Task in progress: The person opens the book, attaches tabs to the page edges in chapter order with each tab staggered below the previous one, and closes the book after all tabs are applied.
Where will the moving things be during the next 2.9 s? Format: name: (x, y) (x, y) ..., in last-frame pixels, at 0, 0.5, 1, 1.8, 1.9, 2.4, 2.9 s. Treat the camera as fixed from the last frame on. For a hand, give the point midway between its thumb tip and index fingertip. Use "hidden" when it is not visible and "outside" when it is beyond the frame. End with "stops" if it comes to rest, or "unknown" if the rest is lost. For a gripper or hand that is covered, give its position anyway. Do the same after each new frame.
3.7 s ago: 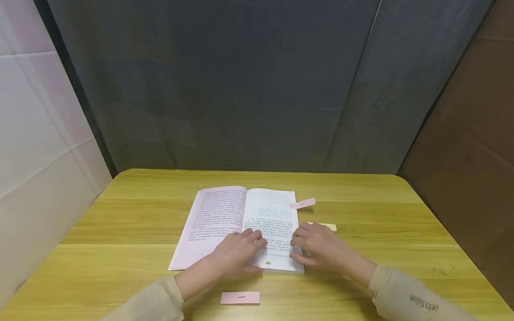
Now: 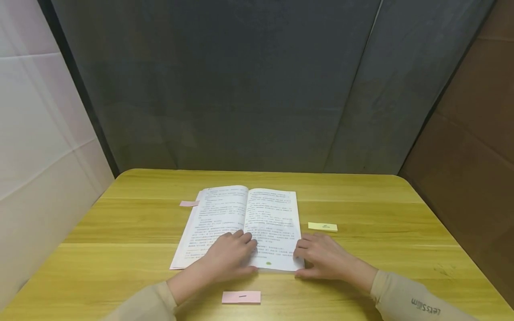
left hand: (243, 259) (243, 258) (240, 256) (238, 248) (237, 246) (218, 226) (206, 224)

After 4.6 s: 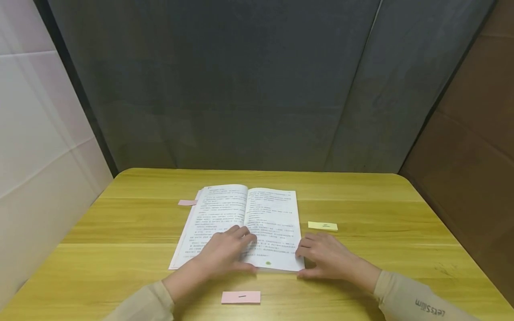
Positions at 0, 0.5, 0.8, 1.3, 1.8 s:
left hand: (246, 254) (242, 251) (239, 251) (237, 250) (224, 239)

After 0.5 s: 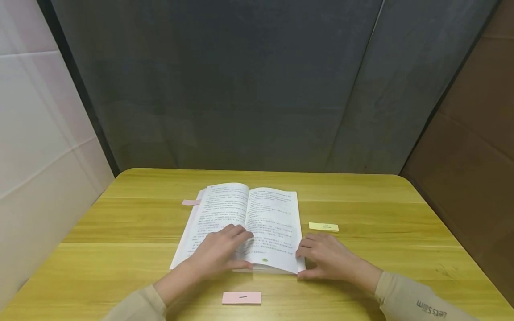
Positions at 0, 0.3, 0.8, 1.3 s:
left hand: (243, 251) (240, 251) (238, 250) (225, 239)

